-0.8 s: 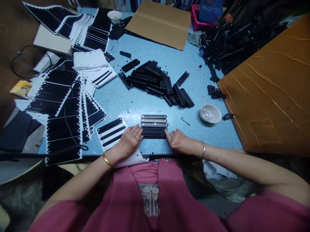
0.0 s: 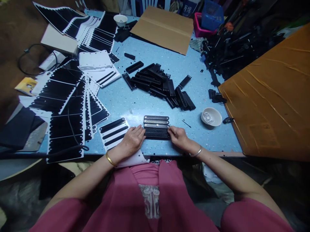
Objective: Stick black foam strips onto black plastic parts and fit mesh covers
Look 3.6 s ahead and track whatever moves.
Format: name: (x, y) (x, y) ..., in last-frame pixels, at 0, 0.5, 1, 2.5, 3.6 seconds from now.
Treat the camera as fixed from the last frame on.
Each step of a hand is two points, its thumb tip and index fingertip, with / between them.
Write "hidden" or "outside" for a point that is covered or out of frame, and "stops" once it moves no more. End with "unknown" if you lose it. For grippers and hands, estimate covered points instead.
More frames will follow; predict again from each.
left hand: (145, 136)/(147, 131) (145, 136)/(147, 132) (145, 136)/(148, 131) (145, 136)/(147, 132) (140, 141)/(147, 136)
right hand: (169, 131)/(167, 133) (170, 131)/(170, 132) (170, 130)/(168, 133) (169, 128)/(170, 131) (147, 135)/(150, 138)

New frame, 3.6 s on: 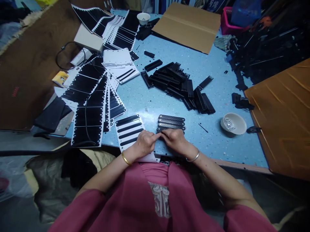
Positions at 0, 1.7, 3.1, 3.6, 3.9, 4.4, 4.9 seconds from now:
right hand: (161, 134)/(163, 137) (174, 144)/(166, 135) (226, 119)/(224, 120) (221, 124)/(217, 125) (188, 139)/(185, 141) (185, 139)/(182, 137) (184, 137)/(182, 139)

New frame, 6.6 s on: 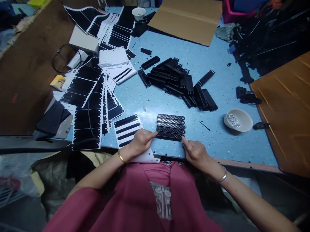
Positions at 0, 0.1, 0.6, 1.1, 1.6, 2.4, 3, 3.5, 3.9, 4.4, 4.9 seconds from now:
white backing sheet with foam strips: (132, 138) (132, 138) (132, 138) (132, 145) (134, 149) (138, 154) (138, 149) stops
black foam strip: (129, 140) (129, 140) (129, 140) (129, 140) (128, 156) (137, 149) (157, 165) (166, 151) (185, 143) (169, 142) (164, 138)
left hand: (152, 136)/(158, 134) (151, 138)/(159, 135) (147, 138)/(159, 135) (113, 148)/(114, 153) (122, 163)/(122, 159) (125, 164)/(125, 159) (158, 158)/(155, 159) (161, 144)/(157, 147) (153, 138)/(153, 134) (155, 140)/(156, 137) (157, 141)/(158, 136)
right hand: (188, 147)/(182, 136) (187, 147)/(182, 136) (187, 145)/(180, 137) (159, 153)/(152, 152) (135, 158)/(134, 153) (140, 143)/(139, 145) (159, 165)/(159, 163) (174, 154)/(169, 149) (189, 147)/(187, 145) (182, 146)/(180, 144) (174, 144)/(170, 142)

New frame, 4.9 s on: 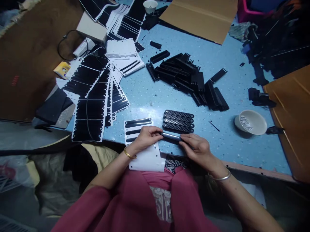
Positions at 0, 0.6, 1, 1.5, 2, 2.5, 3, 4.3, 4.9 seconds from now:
black foam strip: (171, 135) (171, 136) (171, 136) (171, 137) (171, 137) (171, 137) (171, 137) (177, 139) (177, 139)
long black plastic part: (171, 137) (171, 138) (171, 138) (171, 138) (171, 139) (171, 139) (171, 139) (177, 141) (177, 141)
left hand: (163, 137)/(164, 132) (163, 137)/(164, 133) (163, 137)/(164, 133) (163, 137)/(164, 133) (164, 133)/(164, 133) (165, 133)/(164, 134) (165, 133)/(164, 134) (163, 132)/(164, 131) (154, 147)/(159, 141)
right hand: (182, 141)/(178, 139) (180, 141)/(176, 139) (180, 141)/(176, 139) (180, 141)/(175, 139) (179, 141)/(176, 138) (180, 143)/(177, 138) (180, 142)/(178, 138) (208, 144)/(205, 141) (197, 144)/(191, 141)

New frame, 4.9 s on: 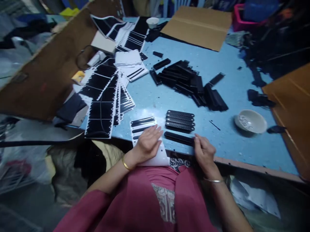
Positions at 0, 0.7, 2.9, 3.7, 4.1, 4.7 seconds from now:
white backing sheet with foam strips: (148, 142) (146, 150) (147, 143) stops
black foam strip: (139, 137) (138, 144) (177, 138) (179, 128) (174, 127) (173, 127)
long black plastic part: (180, 128) (180, 128) (180, 128) (180, 128) (174, 130) (174, 129)
left hand: (157, 143)/(161, 137) (133, 150)/(133, 148) unknown
right hand: (196, 140)/(191, 138) (137, 149)/(136, 144) (190, 138)/(187, 134) (192, 131)/(189, 130) (185, 131)/(182, 129) (182, 130)/(180, 129)

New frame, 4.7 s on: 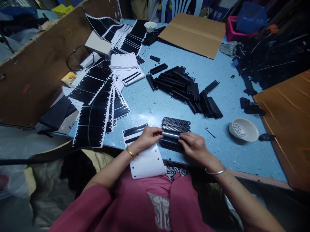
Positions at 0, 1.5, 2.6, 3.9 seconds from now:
white backing sheet with foam strips: (143, 153) (143, 153) (143, 153) (140, 163)
black foam strip: (171, 135) (173, 135) (175, 136) (172, 142)
black foam strip: (134, 139) (134, 139) (134, 139) (133, 151)
long black plastic part: (171, 137) (173, 137) (175, 138) (172, 144)
left hand: (162, 136)/(165, 132) (163, 135)/(166, 134) (163, 135)/(166, 134) (126, 159)/(127, 157)
right hand: (180, 139)/(177, 138) (180, 140)/(178, 137) (187, 141)/(184, 137) (134, 158)/(130, 156)

